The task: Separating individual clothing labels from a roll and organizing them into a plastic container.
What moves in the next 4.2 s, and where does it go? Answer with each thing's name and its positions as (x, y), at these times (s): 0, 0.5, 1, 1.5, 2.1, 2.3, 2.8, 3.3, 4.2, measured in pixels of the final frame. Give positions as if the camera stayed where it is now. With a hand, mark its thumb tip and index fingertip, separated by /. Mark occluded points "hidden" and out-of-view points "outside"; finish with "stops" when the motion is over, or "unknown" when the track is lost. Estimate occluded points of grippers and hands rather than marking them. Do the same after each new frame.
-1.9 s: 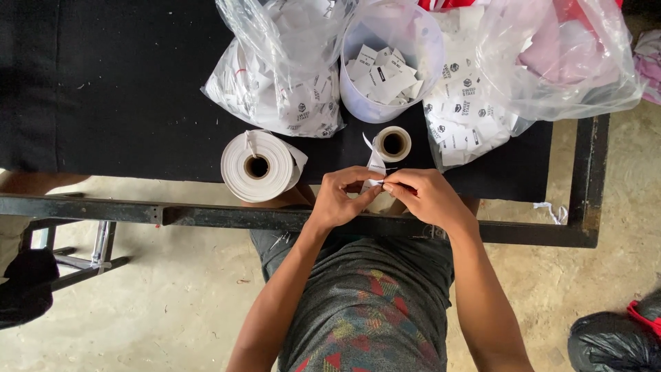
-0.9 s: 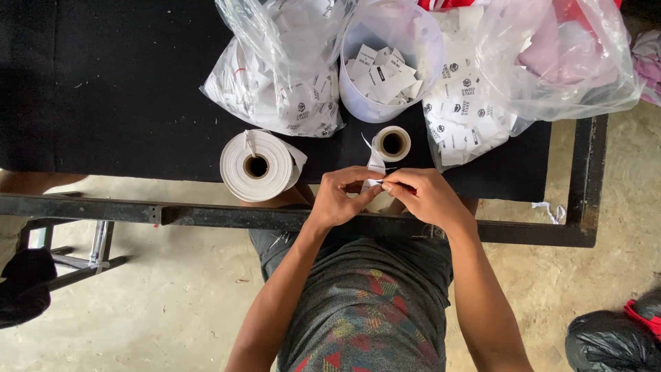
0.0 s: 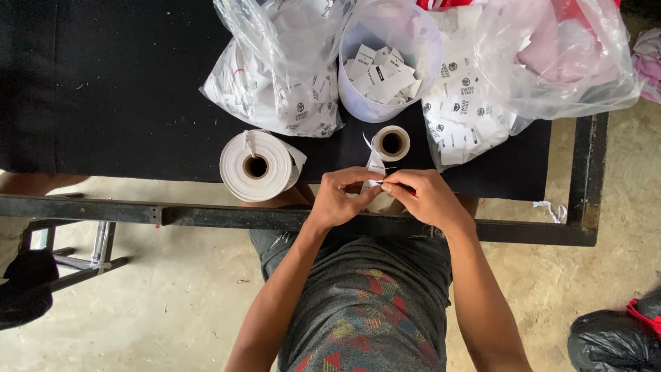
white printed label strip: (374, 170) (374, 168) (373, 169) (375, 164) (376, 161) (381, 177) (361, 178) (370, 164) (362, 176)
black and red thread snips: hidden (398, 182) (404, 179) (414, 179) (416, 179) (425, 176) (403, 186) (406, 188) (399, 189)
left hand: (380, 188)/(386, 175) (380, 189)/(383, 174) (374, 188)/(369, 146) (350, 167)/(356, 167) (375, 180)/(368, 167) (374, 180)/(383, 177) (358, 174)/(353, 164) (378, 185)/(368, 157) (370, 178)/(370, 172)
right hand: (384, 182)/(381, 190) (388, 180)/(384, 187) (380, 176)/(380, 177) (389, 168)/(388, 176) (395, 163)/(394, 171) (407, 157)/(403, 153) (378, 184)/(375, 179) (384, 176)/(385, 173) (372, 187)/(371, 181)

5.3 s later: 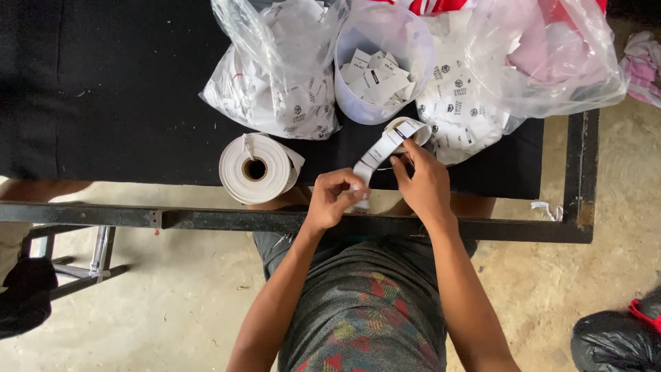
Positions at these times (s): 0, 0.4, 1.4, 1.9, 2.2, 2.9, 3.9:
black and red thread snips: (407, 166) (408, 184) (397, 188) hidden hidden hidden hidden
left hand: (366, 190)/(369, 193) (370, 185)/(367, 172) (375, 190)/(378, 173) (377, 192)/(380, 176) stops
right hand: (394, 158)/(399, 142) (395, 180)/(405, 154) (384, 188)/(372, 186) stops

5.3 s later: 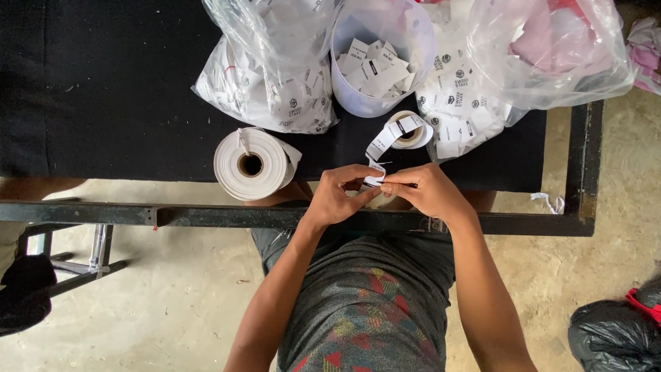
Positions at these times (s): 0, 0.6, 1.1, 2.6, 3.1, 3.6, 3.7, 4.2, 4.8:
black and red thread snips: hidden hidden (415, 177) (406, 178) (398, 180) (399, 186) (399, 183) (396, 181) (393, 178)
left hand: (382, 189)/(386, 170) (382, 189)/(387, 170) (372, 185)/(373, 159) (342, 162)/(339, 148) (371, 177)/(370, 158) (366, 171)/(364, 158) (367, 172)/(365, 159) (369, 174)/(365, 160) (372, 182)/(369, 167)
right hand: (382, 185)/(374, 180) (384, 185)/(377, 180) (389, 176)/(383, 166) (379, 173)/(379, 167) (377, 175)/(380, 148) (380, 178)/(379, 156) (383, 188)/(381, 171) (387, 197)/(373, 194) (383, 184)/(377, 180)

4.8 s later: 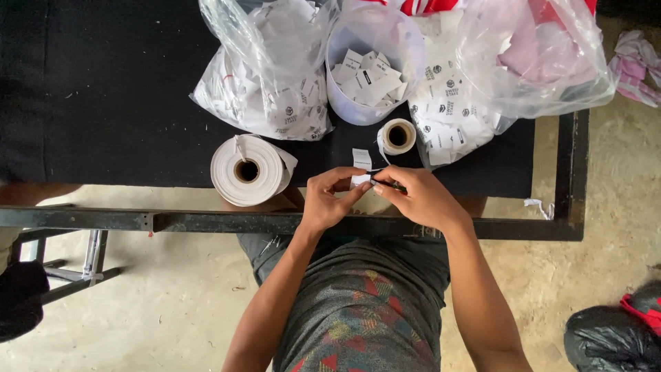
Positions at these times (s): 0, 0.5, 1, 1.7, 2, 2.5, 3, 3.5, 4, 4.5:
white printed label strip: (362, 174) (363, 177) (364, 177) (365, 177) (365, 178) (367, 178) (363, 176) (353, 168) (362, 174) (374, 188)
black and red thread snips: (386, 183) (392, 183) (394, 183) (396, 183) (397, 183) (397, 183) (401, 180) (384, 180) (400, 178) hidden
left hand: (367, 186)/(363, 172) (368, 190)/(366, 174) (369, 191)/(368, 175) (373, 188)/(373, 172) (373, 190)/(375, 173) (373, 192)/(375, 175) (364, 187)/(363, 166) (350, 179)/(354, 162) (337, 169)/(342, 156) (371, 198)/(371, 167)
right hand: (377, 189)/(371, 185) (373, 183)/(365, 180) (372, 182)/(371, 190) (369, 182)/(371, 192) (369, 183)/(371, 192) (370, 183)/(372, 193) (379, 186)/(378, 183) (357, 180)/(357, 161) (387, 173)/(372, 172) (380, 182)/(374, 181)

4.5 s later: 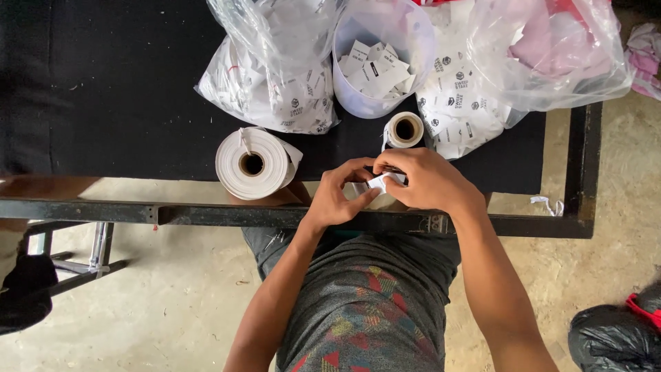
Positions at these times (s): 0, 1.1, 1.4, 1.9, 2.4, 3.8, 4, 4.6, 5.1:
white printed label strip: (380, 182) (382, 176) (382, 178) (377, 168) stops
left hand: (377, 192)/(378, 160) (380, 191)/(379, 179) (382, 193)/(386, 179) (376, 187)/(374, 170) (375, 184)/(378, 171) (379, 188)/(381, 168) stops
right hand: (387, 176)/(380, 175) (392, 183)/(385, 168) (395, 189)/(388, 175) (390, 188)/(384, 178) (391, 189)/(386, 181) (385, 183)/(374, 180) stops

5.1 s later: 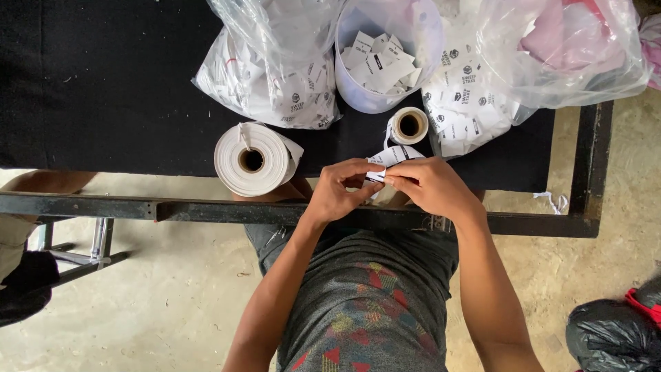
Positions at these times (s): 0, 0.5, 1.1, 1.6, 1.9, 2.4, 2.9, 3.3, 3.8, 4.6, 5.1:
white printed label strip: (383, 165) (383, 165) (379, 162) (373, 168) (371, 181) (371, 184) (384, 169) (378, 161) (365, 160) (371, 164) (373, 165)
black and red thread snips: (408, 181) (408, 180) (402, 176) (403, 177) (394, 179) (397, 182) (416, 173) (409, 177) (399, 182) stops
left hand: (382, 187)/(385, 166) (382, 186)/(385, 166) (374, 175)/(376, 157) (373, 186)/(363, 168) (368, 193)/(365, 175) (364, 191)/(371, 168) (346, 168)/(352, 164) (373, 173)/(371, 154) (371, 177)/(347, 158) (373, 173)/(372, 162) (377, 179)/(380, 167)
right hand: (390, 178)/(379, 179) (388, 178)/(378, 178) (389, 176)/(383, 171) (379, 175)/(374, 147) (376, 179)/(367, 162) (378, 188)/(376, 179) (389, 165)/(389, 172) (382, 169)/(384, 164) (382, 176)/(384, 174) (377, 177)/(377, 160) (387, 181)/(383, 174)

